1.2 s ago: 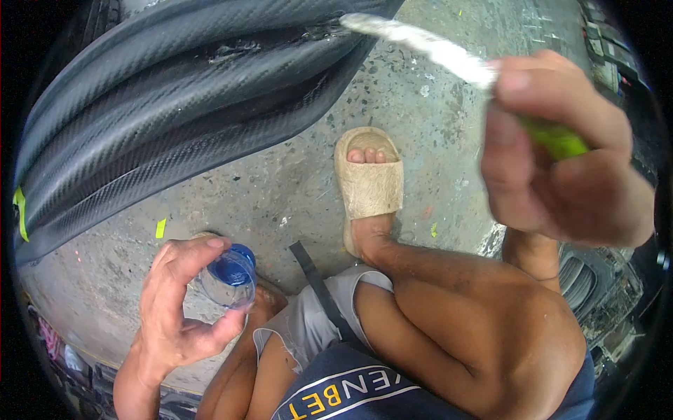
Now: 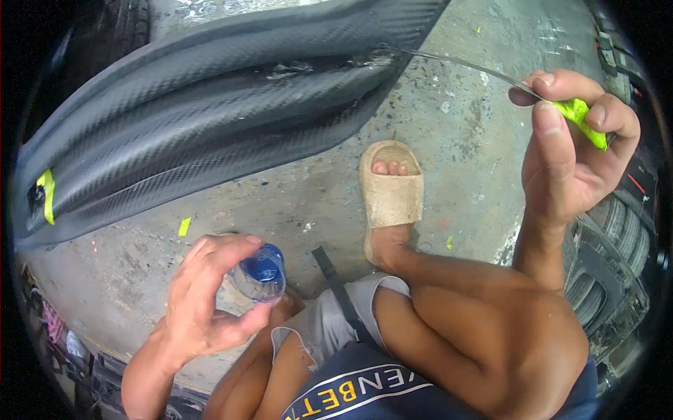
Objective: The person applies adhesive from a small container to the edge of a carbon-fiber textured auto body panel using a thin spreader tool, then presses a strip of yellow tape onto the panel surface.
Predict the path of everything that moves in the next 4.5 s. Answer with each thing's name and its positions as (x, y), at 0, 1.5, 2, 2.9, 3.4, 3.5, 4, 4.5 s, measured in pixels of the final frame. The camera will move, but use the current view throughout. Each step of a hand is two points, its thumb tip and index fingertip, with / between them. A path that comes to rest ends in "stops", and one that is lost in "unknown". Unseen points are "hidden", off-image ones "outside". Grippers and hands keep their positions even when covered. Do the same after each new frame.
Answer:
small clear plastic cup with blue cap base: (259, 273) (198, 317) (125, 370) (155, 367) (165, 358) (150, 348) (131, 359) (138, 410)
thin metal spreader with yellow-taped handle: (515, 84) (585, 225) (156, 401) (179, 389) (178, 378) (173, 381) outside outside
left hand: (266, 301)/(255, 246) (216, 333)/(175, 283) unknown
right hand: (544, 116)/(595, 106) (600, 252)/(631, 245) outside (222, 412)/outside (221, 398)/outside (223, 403)/outside outside unknown

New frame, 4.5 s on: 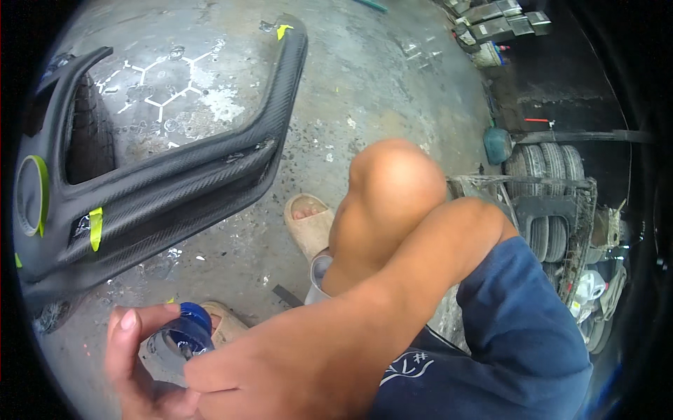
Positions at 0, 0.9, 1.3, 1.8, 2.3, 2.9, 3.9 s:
small clear plastic cup with blue cap base: (183, 336) (183, 321) (172, 316) (162, 314) (140, 334) (126, 335) (120, 331)
thin metal spreader with yellow-taped handle: (188, 355) (185, 367) (192, 382) (202, 401) (220, 350) (208, 332) (221, 272)
left hand: (216, 386)/(131, 296) (216, 348)/(134, 286) (195, 359)/(124, 274) (181, 345)/(98, 264) (170, 354)/(93, 286) (154, 352)/(78, 287) (149, 346)/(63, 294)
right hand: outside outside outside (224, 416)/(223, 405) (287, 379)/(302, 372) (251, 348)/(269, 335) (223, 242)/(234, 212)

